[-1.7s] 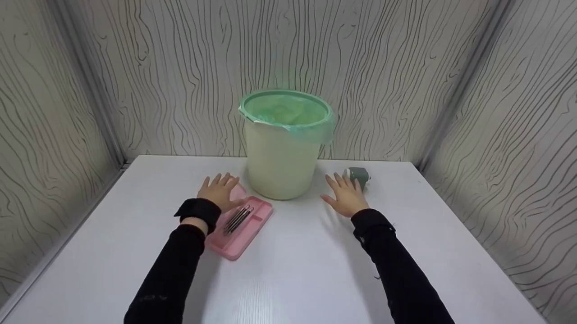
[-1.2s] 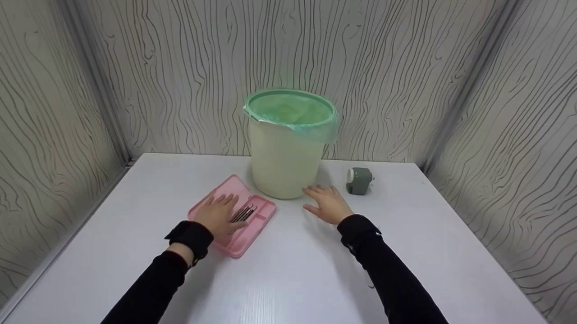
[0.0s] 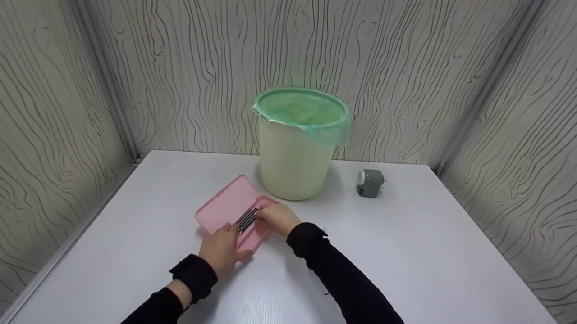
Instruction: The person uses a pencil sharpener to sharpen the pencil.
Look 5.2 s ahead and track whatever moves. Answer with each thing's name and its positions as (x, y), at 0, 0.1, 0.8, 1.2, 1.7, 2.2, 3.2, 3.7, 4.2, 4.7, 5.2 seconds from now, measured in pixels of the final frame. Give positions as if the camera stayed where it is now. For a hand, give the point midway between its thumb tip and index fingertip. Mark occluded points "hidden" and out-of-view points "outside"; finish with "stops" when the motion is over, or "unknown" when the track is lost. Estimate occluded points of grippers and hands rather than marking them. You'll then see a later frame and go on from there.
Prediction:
black pencil: (249, 222) (249, 222) (249, 222) (249, 222) (245, 227) (243, 228) (252, 216) (289, 208) (301, 212) (299, 222) (297, 224)
left hand: (252, 250) (251, 250) (251, 250) (251, 251) (251, 252) (252, 252) (251, 250) (251, 249) (282, 230) (303, 219) (306, 223)
right hand: (267, 229) (266, 229) (262, 227) (260, 225) (257, 226) (258, 228) (275, 215) (296, 218) (307, 221) (306, 230) (304, 232)

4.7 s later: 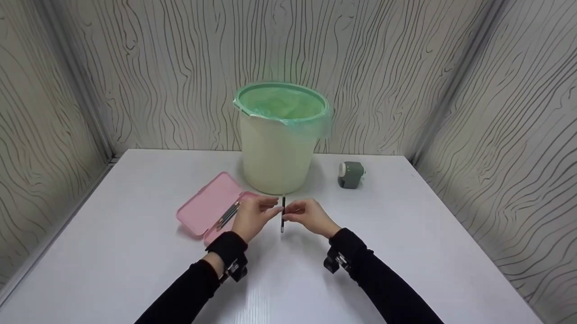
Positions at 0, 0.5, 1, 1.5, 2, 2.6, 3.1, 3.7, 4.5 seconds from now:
left hand: (287, 212) (290, 215) (291, 219) (288, 226) (291, 227) (283, 230) (283, 229) (277, 231) (278, 234)
right hand: (290, 223) (288, 225) (293, 224) (299, 219) (298, 225) (307, 221) (310, 228) (322, 220) (359, 187)

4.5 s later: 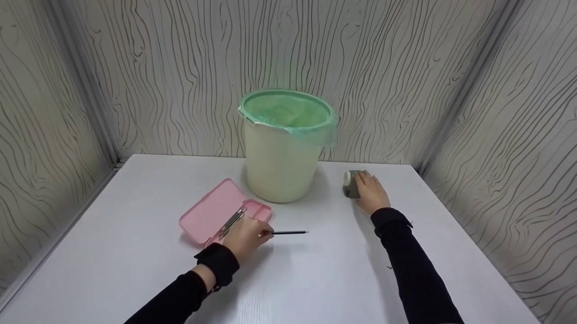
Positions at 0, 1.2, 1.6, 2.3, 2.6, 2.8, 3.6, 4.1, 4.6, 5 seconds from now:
black pencil: (285, 232) (283, 229) (284, 230) (279, 230) (276, 230) (273, 231) (279, 244) (283, 244) stops
green hand-crank pencil sharpener: (354, 184) (351, 183) (352, 185) (351, 194) (340, 208) (336, 223) (317, 250) stops
left hand: (281, 243) (279, 240) (278, 240) (274, 241) (271, 243) (269, 244) (272, 254) (276, 254) (277, 253) (280, 254)
right hand: (364, 196) (360, 187) (362, 187) (358, 198) (348, 212) (343, 226) (327, 254) (326, 250) (331, 257) (330, 258)

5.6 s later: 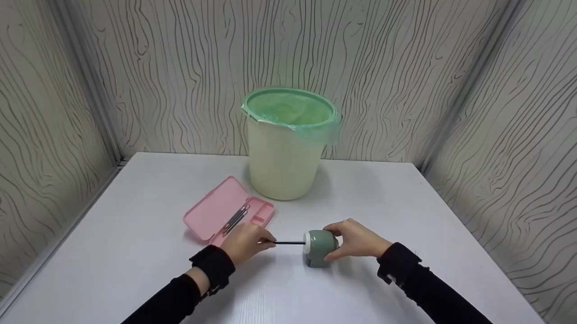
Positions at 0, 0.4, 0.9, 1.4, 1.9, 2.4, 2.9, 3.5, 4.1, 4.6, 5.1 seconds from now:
left hand: (282, 252) (282, 252) (284, 252) (286, 253) (288, 253) (291, 253) (290, 252) (312, 249) (324, 251) (327, 252) (322, 255)

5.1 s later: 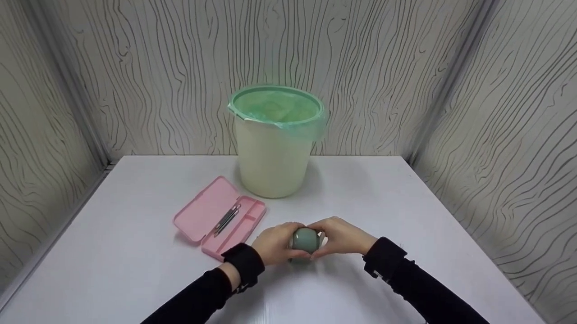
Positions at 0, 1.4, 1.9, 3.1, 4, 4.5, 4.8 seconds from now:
right hand: (312, 256) (323, 235) (320, 235) (321, 260) (324, 263) (325, 254) (325, 250)

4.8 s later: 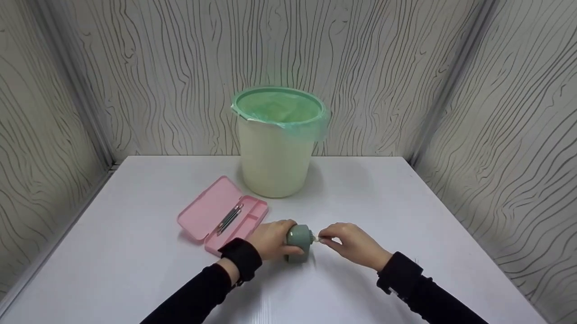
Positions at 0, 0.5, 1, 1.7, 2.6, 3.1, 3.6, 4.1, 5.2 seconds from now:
right hand: (327, 248) (326, 245) (326, 242) (328, 237) (321, 242) (324, 254) (322, 259) (323, 263) (326, 252)

